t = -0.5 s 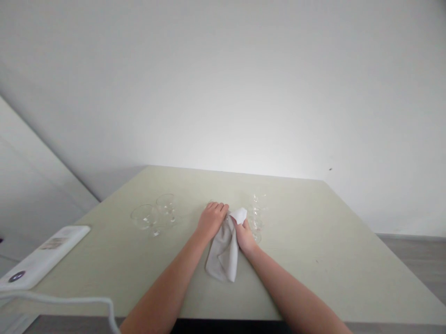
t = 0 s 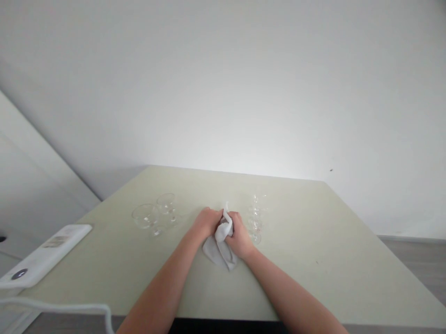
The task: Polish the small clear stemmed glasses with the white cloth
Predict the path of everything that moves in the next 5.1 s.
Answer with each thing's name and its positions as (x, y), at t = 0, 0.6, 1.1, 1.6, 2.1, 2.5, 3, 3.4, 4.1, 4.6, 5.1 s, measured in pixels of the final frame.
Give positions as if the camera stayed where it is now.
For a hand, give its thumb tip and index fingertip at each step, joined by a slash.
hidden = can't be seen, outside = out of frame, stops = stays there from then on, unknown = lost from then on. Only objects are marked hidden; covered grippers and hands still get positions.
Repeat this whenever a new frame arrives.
left hand: (220, 220)/(220, 220) (226, 215)/(230, 212) (220, 217)/(223, 215) (223, 213)/(224, 214) (225, 214)/(227, 211) (221, 215)/(223, 214) (222, 214)/(222, 215) (223, 213)/(226, 210) (222, 214)/(225, 212) (222, 214)/(225, 210) (219, 218)/(221, 216)
right hand: (226, 234)/(223, 217) (232, 217)/(229, 215) (227, 234)/(223, 215) (230, 219)/(227, 217) (224, 226)/(228, 214) (224, 232)/(225, 214) (225, 227)/(226, 216) (228, 222)/(228, 217) (228, 224)/(228, 217) (226, 229)/(225, 214) (226, 234)/(224, 214)

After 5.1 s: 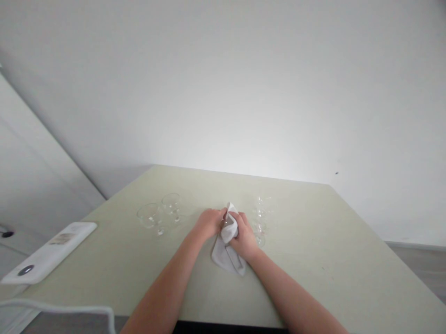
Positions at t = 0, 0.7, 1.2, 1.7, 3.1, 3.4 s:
white cloth: (229, 245) (228, 242) (232, 236) (228, 239) (234, 243) (233, 244)
small clear stemmed glass: (226, 220) (226, 212) (224, 208) (224, 220) (230, 224) (229, 225)
left hand: (224, 219)/(225, 216) (218, 210)/(219, 209) (215, 210)/(216, 207) (219, 219)/(222, 217) (229, 223)/(231, 222) (227, 222)/(230, 222)
right hand: (231, 235)/(229, 215) (235, 225)/(236, 210) (246, 219)/(233, 211) (232, 223)/(231, 210) (229, 229)/(230, 221) (228, 231)/(227, 225)

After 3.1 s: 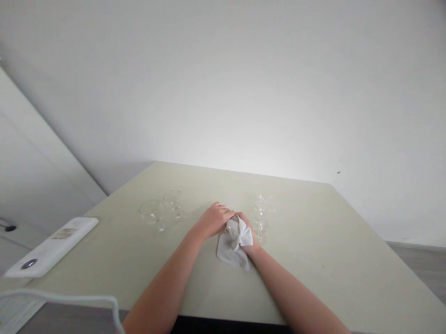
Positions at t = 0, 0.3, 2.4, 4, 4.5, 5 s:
white cloth: (235, 241) (234, 242) (239, 234) (231, 241) (235, 247) (236, 246)
small clear stemmed glass: (231, 222) (230, 223) (231, 215) (231, 208) stops
left hand: (230, 220)/(232, 219) (227, 219)/(230, 219) (238, 218)/(235, 214) (230, 202)/(231, 198) (231, 206)/(235, 201) (230, 206)/(237, 204)
right hand: (229, 227)/(231, 218) (229, 228)/(228, 222) (229, 222)/(225, 215) (229, 226)/(224, 230) (231, 224)/(222, 234) (234, 223)/(224, 236)

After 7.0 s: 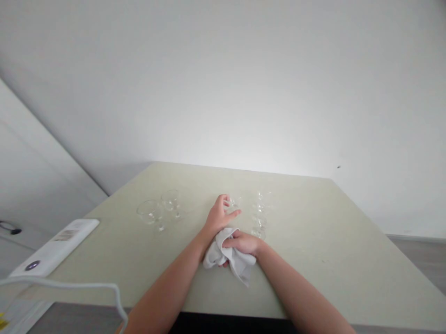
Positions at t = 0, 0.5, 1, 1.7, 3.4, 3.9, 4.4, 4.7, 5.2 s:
white cloth: (230, 254) (231, 255) (231, 255) (231, 254) (226, 232) (229, 236) (230, 235) (230, 225) (227, 236)
small clear stemmed glass: (233, 202) (248, 197) stops
small clear stemmed glass: (172, 202) (172, 202) (172, 202) (172, 202) (216, 207) (224, 215) (225, 215) stops
left hand: (238, 212)/(231, 200) (242, 224)/(244, 214) (244, 226)/(246, 214) (204, 193)/(198, 182) (218, 204)/(228, 194) (228, 211)/(234, 205) (227, 210)/(228, 208) (224, 216)/(224, 215) (222, 218)/(222, 218)
right hand: (221, 248)/(219, 248) (221, 247)/(218, 246) (220, 248)/(220, 244) (222, 248)/(218, 248) (226, 227)/(224, 223) (237, 215)/(233, 214) (236, 215)/(233, 213) (227, 225)/(229, 215) (227, 223)/(226, 219)

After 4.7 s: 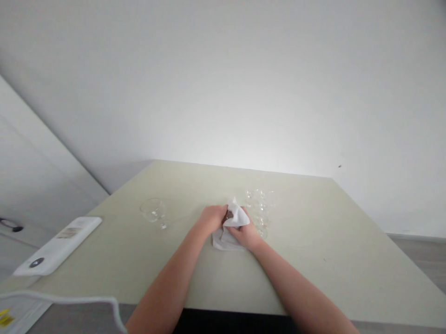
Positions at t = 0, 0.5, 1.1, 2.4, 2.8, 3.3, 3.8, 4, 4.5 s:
white cloth: (231, 224) (229, 234) (228, 228) (227, 229) (228, 228) (231, 224) (233, 224) (233, 227) (225, 238)
small clear stemmed glass: (229, 214) (229, 212) (228, 213) (230, 213) (230, 212) (231, 211) (228, 204) (232, 205) (230, 202)
left hand: (226, 214)/(225, 214) (224, 216)/(223, 217) (223, 214)/(222, 213) (223, 213)/(224, 212) (223, 212)/(225, 211) (225, 213)/(223, 209) (241, 211)/(234, 206) (243, 215)/(236, 205) (235, 204)/(230, 196)
right hand: (229, 223)/(231, 214) (229, 221)/(227, 217) (226, 226)/(227, 217) (229, 220)/(222, 220) (230, 219)/(225, 217) (230, 218)/(231, 218) (230, 220)/(232, 217) (232, 219)/(235, 225) (229, 220)/(228, 224)

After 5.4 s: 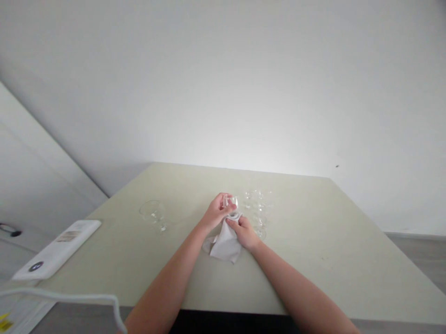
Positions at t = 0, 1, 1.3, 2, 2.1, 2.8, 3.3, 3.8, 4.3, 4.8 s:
small clear stemmed glass: (231, 205) (230, 205) (226, 202) (213, 198) (212, 197) (223, 199) (226, 199) stops
left hand: (234, 206)/(232, 197) (235, 208)/(232, 199) (229, 201)/(227, 196) (216, 191)/(213, 190) (218, 193)/(212, 188) (230, 203)/(220, 190) (231, 206)/(224, 191) (232, 206)/(224, 193) stops
right hand: (227, 220)/(226, 226) (228, 220)/(227, 226) (231, 217)/(227, 224) (226, 222)/(225, 225) (225, 223)/(225, 226) (219, 234)/(224, 240) stops

